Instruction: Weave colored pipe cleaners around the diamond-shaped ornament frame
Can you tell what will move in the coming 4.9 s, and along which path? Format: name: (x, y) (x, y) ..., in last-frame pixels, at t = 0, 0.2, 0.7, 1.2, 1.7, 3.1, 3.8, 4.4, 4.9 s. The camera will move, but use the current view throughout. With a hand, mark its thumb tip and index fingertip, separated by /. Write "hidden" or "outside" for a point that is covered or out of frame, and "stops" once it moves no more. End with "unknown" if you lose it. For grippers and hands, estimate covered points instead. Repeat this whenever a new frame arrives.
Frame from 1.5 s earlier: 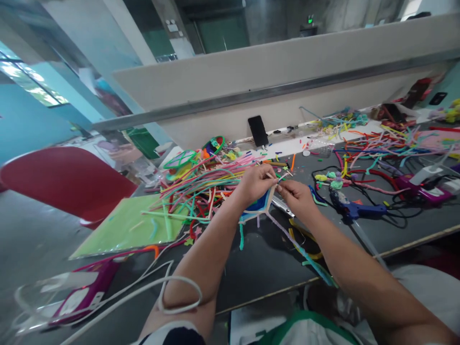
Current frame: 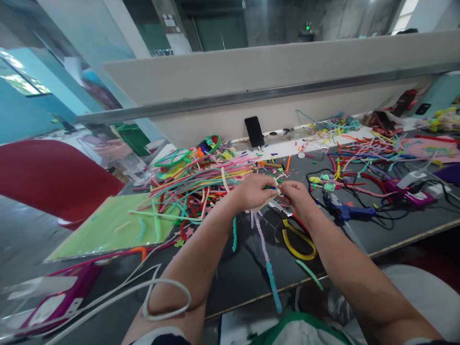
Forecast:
diamond-shaped woven pipe cleaner ornament: (259, 199) (259, 198) (253, 198) (252, 199) (253, 199) (282, 157) (279, 188) (285, 185) (282, 189)
left hand: (276, 193)/(276, 194) (275, 191)/(274, 194) (270, 187)/(268, 190) stops
right hand: (277, 186)/(287, 196) (279, 182)/(282, 192) (277, 191)/(273, 181) (274, 191)/(272, 184) (273, 190)/(278, 197) (294, 177)/(294, 179) (289, 177)/(287, 169) (290, 178)/(292, 174) (290, 186)/(291, 177)

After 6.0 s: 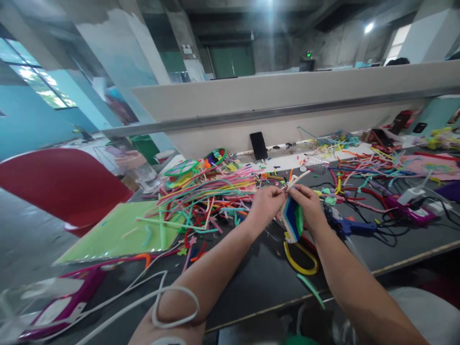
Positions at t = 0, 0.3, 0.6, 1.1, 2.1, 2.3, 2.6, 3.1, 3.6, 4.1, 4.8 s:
diamond-shaped woven pipe cleaner ornament: (293, 217) (295, 220) (292, 223) (287, 227) (293, 225) stops
left hand: (288, 192)/(284, 202) (289, 195)/(285, 204) (273, 187)/(276, 187) (279, 192)/(275, 196) (282, 205)/(276, 196) (285, 216)/(281, 204) (285, 215)/(281, 204) (272, 198)/(273, 186) (236, 181)/(244, 171) (282, 200)/(283, 199) (277, 205)/(277, 204)
right hand: (289, 191)/(287, 190) (288, 191)/(288, 194) (281, 196)/(280, 201) (276, 202)/(273, 204) (282, 198)/(287, 205) (282, 198)/(285, 203) (282, 199)/(282, 204) (282, 199)/(282, 204) (289, 205)/(286, 209) (283, 209)/(279, 212) (284, 200)/(285, 206)

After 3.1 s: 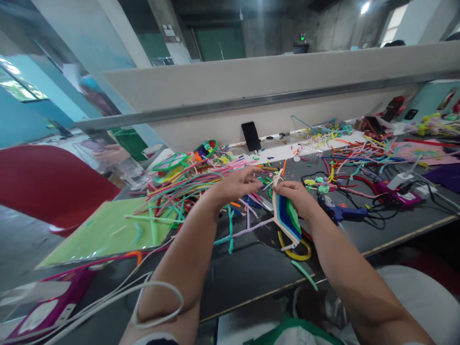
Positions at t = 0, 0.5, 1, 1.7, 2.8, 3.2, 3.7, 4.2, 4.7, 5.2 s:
left hand: (265, 189)/(266, 177) (224, 172)/(232, 161) (274, 191)/(275, 189) (269, 196)/(270, 195) (269, 194)/(269, 194) (264, 195)/(269, 188) (273, 197)/(277, 195) (272, 195)/(268, 201) (273, 198)/(263, 200) (272, 194)/(275, 189)
right hand: (274, 189)/(275, 194) (281, 195)/(279, 199) (275, 199)/(272, 203) (276, 190)/(278, 196) (273, 194)/(274, 194) (274, 195)/(274, 195) (276, 197)/(274, 199) (272, 201)/(274, 201) (270, 201)/(273, 201) (275, 194)/(277, 195)

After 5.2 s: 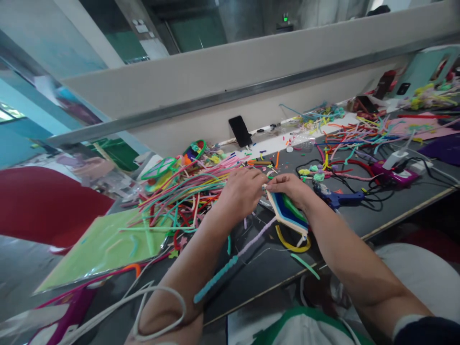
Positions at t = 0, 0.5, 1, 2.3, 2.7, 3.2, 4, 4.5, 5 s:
diamond-shaped woven pipe cleaner ornament: (287, 210) (286, 211) (284, 215) (283, 215) (259, 178) (256, 176) (254, 183) (267, 163) (267, 161)
left hand: (263, 189)/(266, 184) (262, 189)/(263, 193) (261, 200)/(258, 202) (262, 200)/(255, 205) (234, 175)/(228, 184) (233, 172)/(231, 182) (244, 183)/(249, 181) (244, 162)/(242, 158) (274, 173)/(277, 170)
right hand: (266, 189)/(269, 190) (265, 191)/(269, 191) (264, 199)/(266, 200) (260, 205)/(264, 198) (289, 156)/(270, 166) (272, 177)/(268, 178) (267, 182)/(262, 181) (279, 167)/(279, 168) (282, 167)/(279, 165)

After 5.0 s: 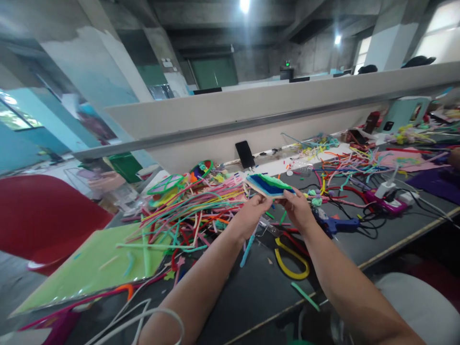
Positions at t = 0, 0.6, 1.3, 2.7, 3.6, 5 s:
diamond-shaped woven pipe cleaner ornament: (270, 186) (253, 182) (253, 183) (251, 184) (249, 186) (252, 182)
left hand: (276, 197)/(278, 195) (259, 188)/(258, 199) (259, 189)/(257, 202) (257, 192)/(253, 203) (252, 193)/(245, 204) (258, 191)/(257, 204)
right hand: (283, 192)/(280, 190) (285, 189)/(278, 192) (280, 193)/(277, 201) (277, 196)/(275, 202) (274, 201)/(275, 205) (279, 195)/(277, 194)

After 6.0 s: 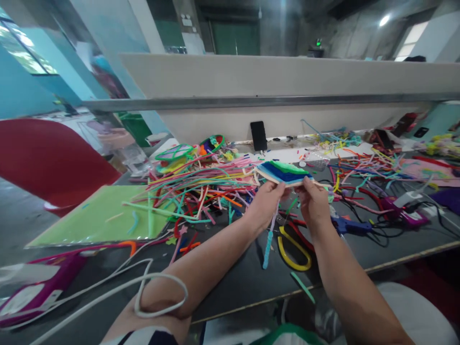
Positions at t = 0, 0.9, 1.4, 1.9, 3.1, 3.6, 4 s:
diamond-shaped woven pipe cleaner ornament: (283, 173) (272, 182) (258, 199) hidden (180, 172) (233, 169) (256, 185)
left hand: (289, 183)/(291, 186) (265, 180)/(266, 175) (261, 205)/(257, 202) unknown
right hand: (303, 178)/(301, 182) (290, 183)/(289, 188) (276, 193)/(276, 199) (296, 181)/(278, 181) (281, 193)/(268, 188) (282, 194)/(273, 187) (267, 197)/(263, 190)

